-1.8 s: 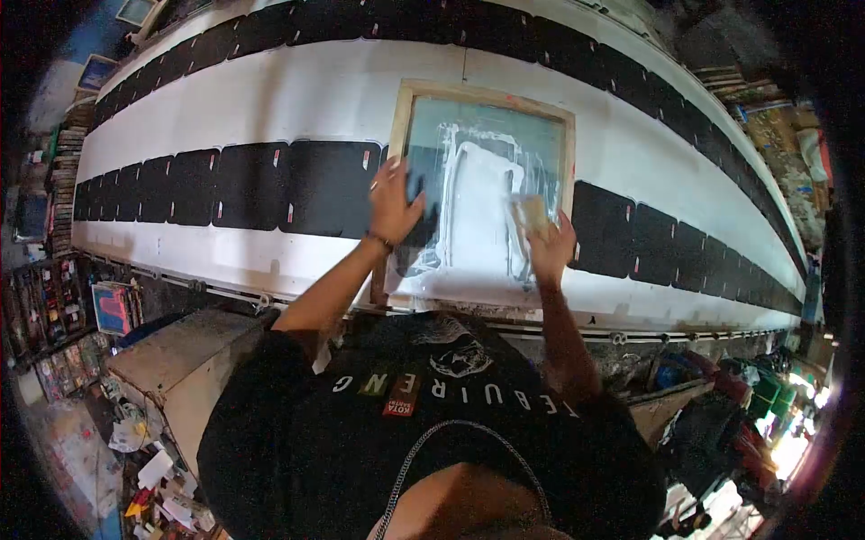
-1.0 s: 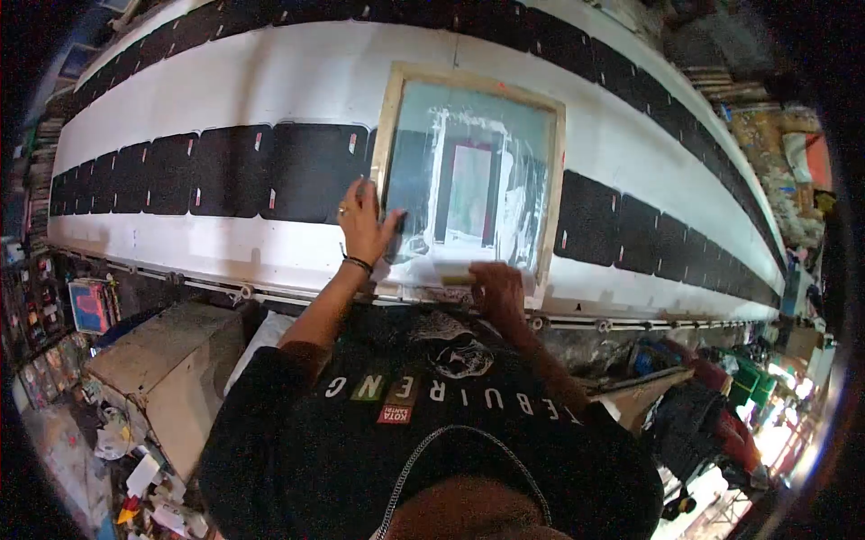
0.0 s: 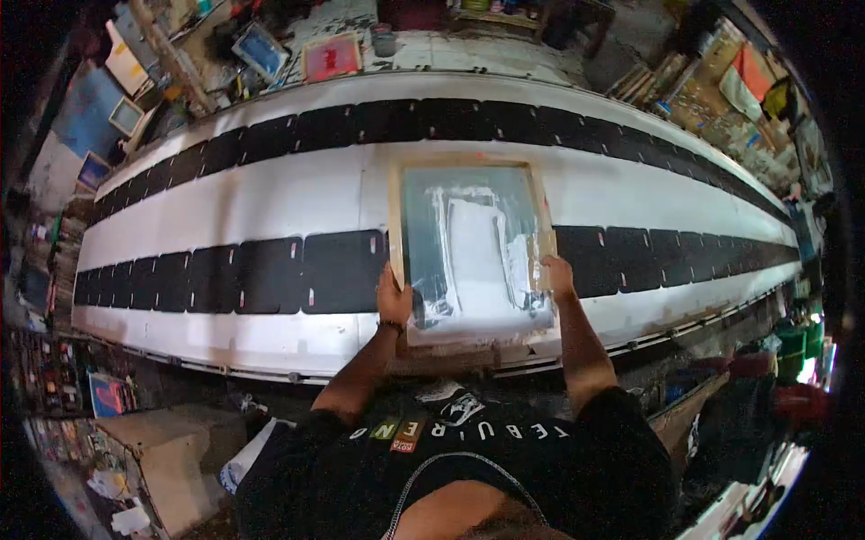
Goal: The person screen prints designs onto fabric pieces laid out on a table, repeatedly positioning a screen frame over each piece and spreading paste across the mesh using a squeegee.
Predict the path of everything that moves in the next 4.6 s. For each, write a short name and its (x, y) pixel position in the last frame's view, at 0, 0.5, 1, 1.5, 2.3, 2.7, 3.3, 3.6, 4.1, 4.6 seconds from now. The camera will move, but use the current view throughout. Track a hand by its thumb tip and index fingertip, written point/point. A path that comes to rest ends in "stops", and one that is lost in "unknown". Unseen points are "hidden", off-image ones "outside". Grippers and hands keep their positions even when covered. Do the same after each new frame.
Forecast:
wooden screen printing frame: (473, 250) (473, 260) (473, 260) (474, 263) (546, 255) (547, 257) (547, 256) (547, 256) (554, 251) (611, 253)
small wooden squeegee: (543, 259) (514, 251) (474, 309) (481, 295) (610, 269) (601, 264) (560, 312) (569, 328) (602, 248) (657, 278)
left hand: (407, 284)/(387, 261) (433, 254)/(415, 224) (465, 313)/(458, 301) (410, 292)/(393, 272) (511, 280)/(490, 264) (514, 267)/(496, 247) (551, 314)/(545, 308) (503, 291)/(485, 273) (511, 285)/(495, 266) (583, 287)/(568, 269)
right hand: (542, 259)/(540, 262) (518, 262)/(527, 249) (494, 312)/(489, 302) (497, 296)/(495, 290) (612, 266)/(607, 268) (603, 271)/(612, 258) (573, 312)/(569, 303) (583, 327)/(576, 320) (606, 260)/(607, 251) (661, 277)/(656, 273)

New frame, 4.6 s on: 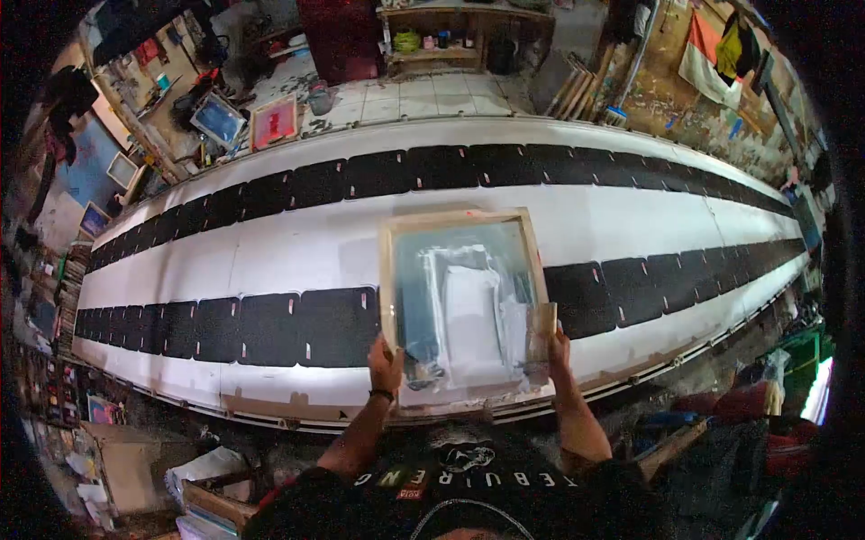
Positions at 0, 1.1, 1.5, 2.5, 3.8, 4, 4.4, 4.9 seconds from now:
wooden screen printing frame: (466, 306) (460, 302) (459, 309) (547, 298) (542, 297) (572, 289) (612, 289) (619, 281)
small wooden squeegee: (542, 332) (469, 373) (459, 293) (596, 305) (557, 273) (625, 295) (657, 305) (611, 250)
left hand: (401, 351)/(380, 332) (415, 350)/(397, 333) (396, 349)/(382, 331) (496, 329)/(480, 311) (488, 346)/(469, 324) (521, 330)/(500, 314) (564, 331)/(548, 315) (622, 256)/(608, 232)
right hand: (546, 330)/(543, 325) (487, 378)/(480, 368) (473, 303)/(469, 294) (602, 313)/(604, 305) (569, 281)/(568, 277) (635, 287)/(631, 285) (663, 299)/(656, 295) (621, 257)/(620, 253)

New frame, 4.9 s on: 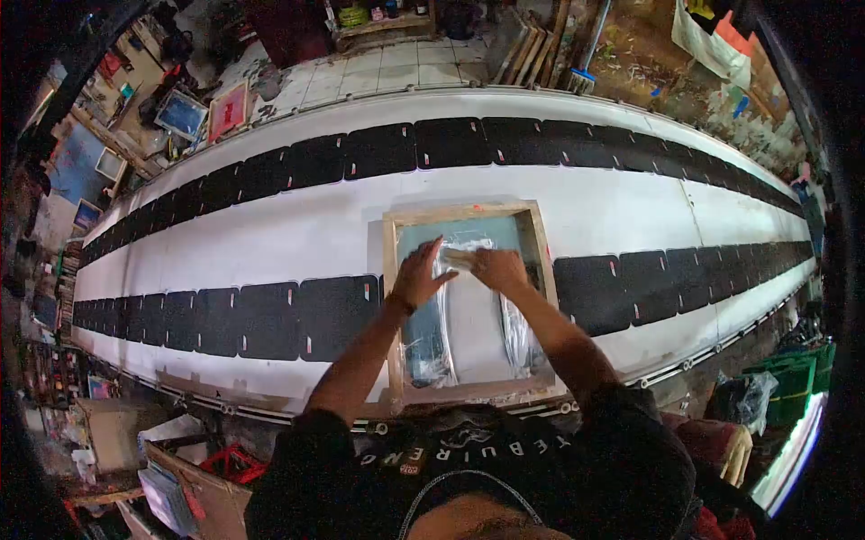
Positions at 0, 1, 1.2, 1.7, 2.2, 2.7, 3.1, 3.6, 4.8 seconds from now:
wooden screen printing frame: (470, 300) (469, 306) (472, 302) (557, 291) (563, 289) (563, 289) (556, 295) (592, 277) (634, 276)
small wooden squeegee: (462, 258) (459, 287) (491, 281) (622, 305) (563, 248) (564, 355) (561, 320) (642, 289) (629, 325)
left hand: (457, 271)/(442, 238) (407, 348)/(388, 329) (399, 346)/(378, 330) (502, 334)/(483, 319) (564, 255)/(550, 229) (553, 368)/(545, 354) (498, 337)/(479, 319) (552, 320)/(532, 303) (633, 335)/(627, 322)
right hand: (476, 268)/(481, 261) (474, 294)/(470, 283) (501, 297)/(507, 288) (627, 304)/(621, 299) (574, 259)/(574, 249) (580, 361)/(577, 352) (577, 323)/(572, 313) (645, 285)/(642, 282) (640, 330)/(638, 324)

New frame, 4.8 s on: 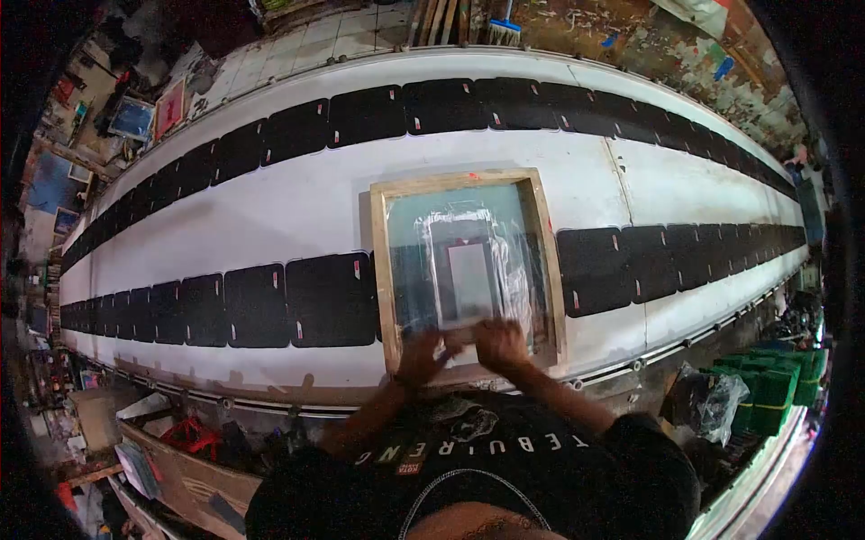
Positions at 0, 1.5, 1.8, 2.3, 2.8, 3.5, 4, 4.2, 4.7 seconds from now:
wooden screen printing frame: (465, 273) (561, 270) (565, 267) (565, 267) (553, 271) (634, 257) stops
small wooden squeegee: (462, 333) (624, 292) (568, 231) (567, 339) (562, 266) (683, 269) (670, 276) (631, 220) (643, 317)
left hand: (454, 350)/(447, 332) (494, 320)/(476, 302) (561, 241)/(549, 207) (561, 353)/(552, 337) (486, 312)/(478, 295) (597, 293)/(580, 275) (592, 288)/(581, 271) (644, 229)/(629, 201) (631, 326)/(622, 311)
right hand: (492, 338)/(490, 329) (629, 291)/(623, 286) (581, 244)/(581, 236) (585, 341)/(580, 330) (575, 272)/(572, 260) (690, 270)/(683, 267) (672, 286)/(674, 273) (642, 225)/(639, 217) (657, 318)/(653, 309)

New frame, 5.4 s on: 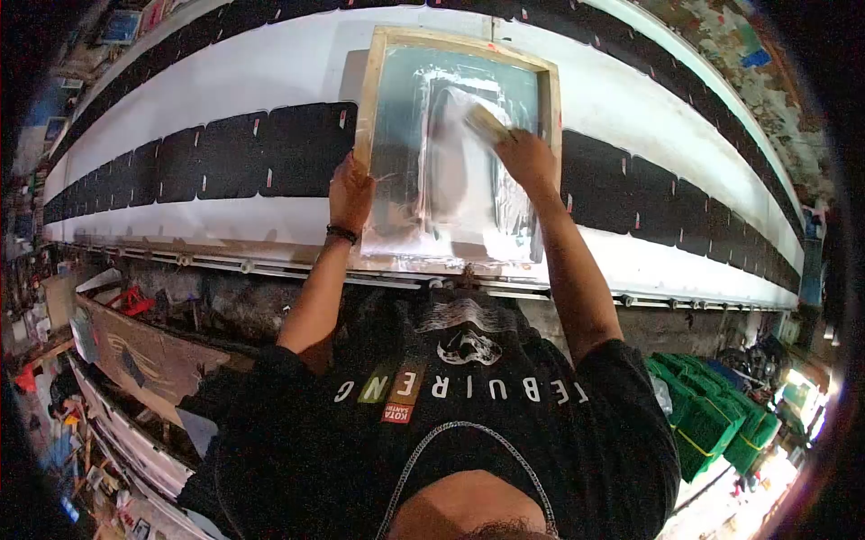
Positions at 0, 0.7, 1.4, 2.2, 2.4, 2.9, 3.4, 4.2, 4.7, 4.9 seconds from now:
wooden screen printing frame: (458, 154) (556, 172) (558, 164) (558, 164) (559, 166) (591, 164) (628, 191) (642, 188) (624, 189) (628, 190)
small wooden squeegee: (488, 126) (624, 225) (597, 169) (563, 256) (561, 196) (652, 206) (672, 234) (637, 256) (639, 182) (661, 176)
left hand: (368, 178)/(353, 155) (489, 197)/(475, 171) (540, 145)/(520, 108) (491, 182)/(476, 163) (490, 192)/(481, 167) (531, 187)/(514, 163) (571, 213)/(567, 187) (628, 265)/(622, 245) (568, 212)/(564, 184) (578, 208)/(567, 182)
right hand: (502, 149)/(509, 135) (628, 226)/(626, 216) (605, 183)/(610, 166) (585, 265)/(575, 251) (580, 202)/(573, 192) (660, 207)/(649, 204) (676, 236)/(673, 226) (648, 264)/(645, 249) (650, 191)/(649, 178) (669, 194)/(669, 188)

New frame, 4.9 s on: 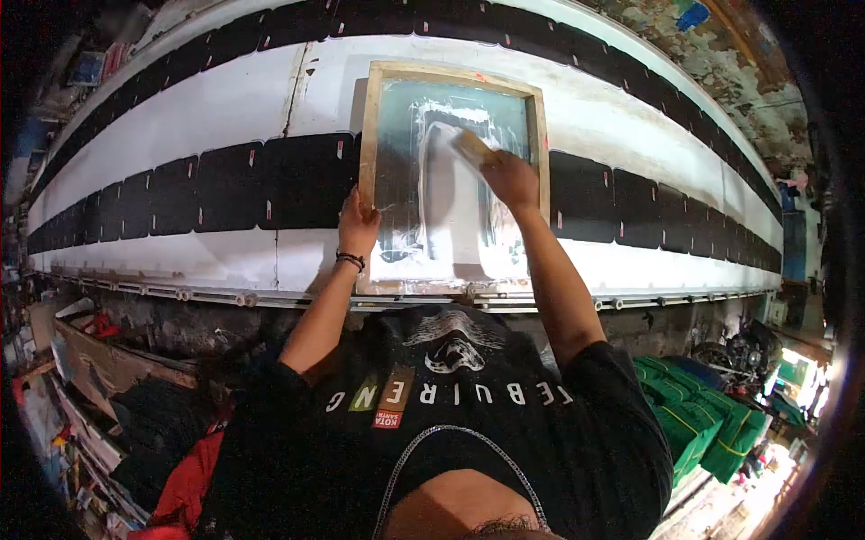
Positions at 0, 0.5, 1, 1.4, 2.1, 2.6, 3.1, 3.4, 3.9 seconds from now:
wooden screen printing frame: (453, 178) (543, 182) (542, 182) (542, 182) (537, 186) (600, 181) (615, 199) stops
small wooden squeegee: (473, 148) (611, 213) (568, 158) (547, 205) (558, 160) (656, 210) (655, 219) (620, 152) (624, 267)
left hand: (374, 210)/(355, 185) (471, 208)/(462, 184) (557, 155)/(550, 121) (552, 217)/(544, 201) (481, 215)/(463, 187) (558, 198)/(546, 173) (583, 213)/(577, 186) (620, 158)/(609, 138) (591, 232)/(578, 213)
right hand: (489, 167)/(494, 160) (614, 213)/(609, 213) (579, 176)/(581, 167) (560, 219)/(558, 208) (569, 175)/(570, 169) (657, 213)/(652, 213) (657, 230)/(666, 219) (627, 160)/(626, 157) (636, 277)/(633, 261)

